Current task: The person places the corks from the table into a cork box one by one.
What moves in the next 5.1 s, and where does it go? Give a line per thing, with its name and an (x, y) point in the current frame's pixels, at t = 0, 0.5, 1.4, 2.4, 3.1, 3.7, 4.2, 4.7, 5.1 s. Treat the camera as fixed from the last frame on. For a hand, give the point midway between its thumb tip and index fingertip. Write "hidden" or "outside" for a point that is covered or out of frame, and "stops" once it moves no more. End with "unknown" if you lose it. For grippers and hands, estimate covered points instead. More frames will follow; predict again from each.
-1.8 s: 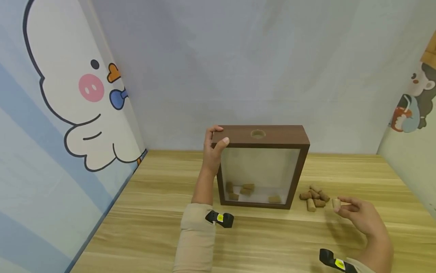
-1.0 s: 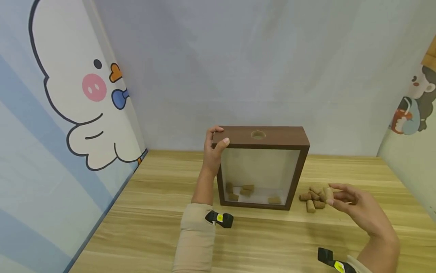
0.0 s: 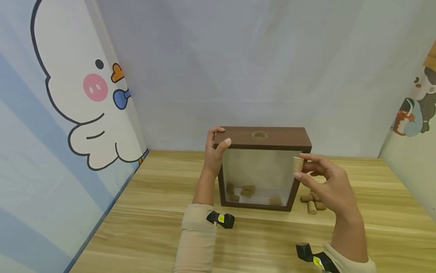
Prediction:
light tan cork: (298, 165) (287, 139) (259, 137) (276, 192) stops
tan cork: (312, 207) (312, 207) (312, 207) (312, 207) (312, 207) (311, 208) (311, 207) (315, 197) (312, 184)
right hand: (291, 165) (280, 140) (260, 129) (305, 183) (308, 200) (305, 202) (305, 200) (306, 190) (305, 179)

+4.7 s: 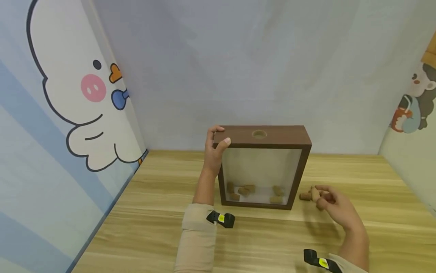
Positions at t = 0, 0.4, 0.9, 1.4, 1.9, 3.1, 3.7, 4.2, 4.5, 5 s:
tan cork: (315, 195) (312, 182) (308, 163) (290, 147) (275, 131) hidden (259, 195) stops
right hand: (307, 188) (306, 177) (303, 162) (286, 149) (268, 133) (270, 132) (300, 160) (308, 169) (310, 171) (315, 178)

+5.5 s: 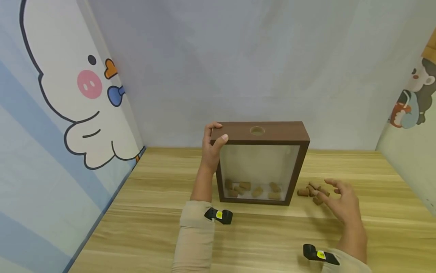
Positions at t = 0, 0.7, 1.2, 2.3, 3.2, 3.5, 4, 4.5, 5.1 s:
brown cork: (318, 199) (318, 199) (319, 200) (322, 172) (291, 139) (275, 125) (261, 125) (271, 186) (271, 186)
right hand: (313, 184) (311, 194) (311, 195) (312, 168) (284, 139) (267, 126) (256, 126) (271, 136) (292, 160)

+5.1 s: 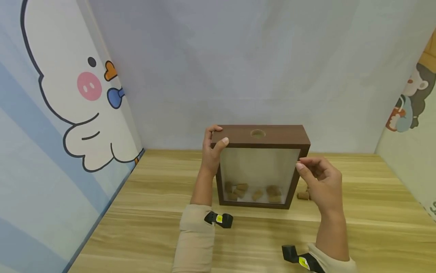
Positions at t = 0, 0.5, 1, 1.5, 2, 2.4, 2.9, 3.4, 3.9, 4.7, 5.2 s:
brown cork: (321, 195) (321, 195) (321, 195) (321, 195) (323, 193) (324, 194) (327, 189) (322, 183) (313, 177) (278, 145) (267, 123)
right hand: (293, 163) (303, 172) (313, 178) (317, 184) (314, 191) (316, 192) (320, 185) (315, 180) (302, 177) (269, 147) (260, 125)

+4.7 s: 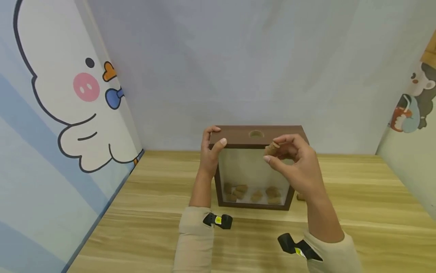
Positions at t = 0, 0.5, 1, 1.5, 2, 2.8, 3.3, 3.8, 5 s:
brown cork: (271, 149) (262, 127) (259, 127) hidden hidden hidden hidden hidden hidden
right hand: (265, 150) (257, 128) (253, 127) (272, 145) (290, 165) (310, 176) (310, 182) (310, 182) (314, 185)

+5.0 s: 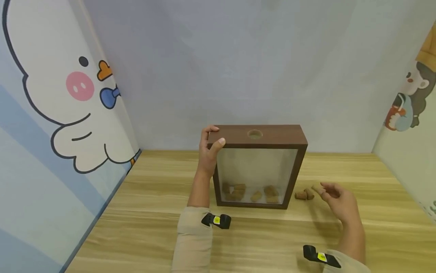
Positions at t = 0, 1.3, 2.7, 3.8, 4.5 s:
tan cork: (318, 190) (283, 173) hidden (254, 191) (254, 191)
right hand: (311, 184) (275, 171) (253, 127) (296, 174) (308, 182)

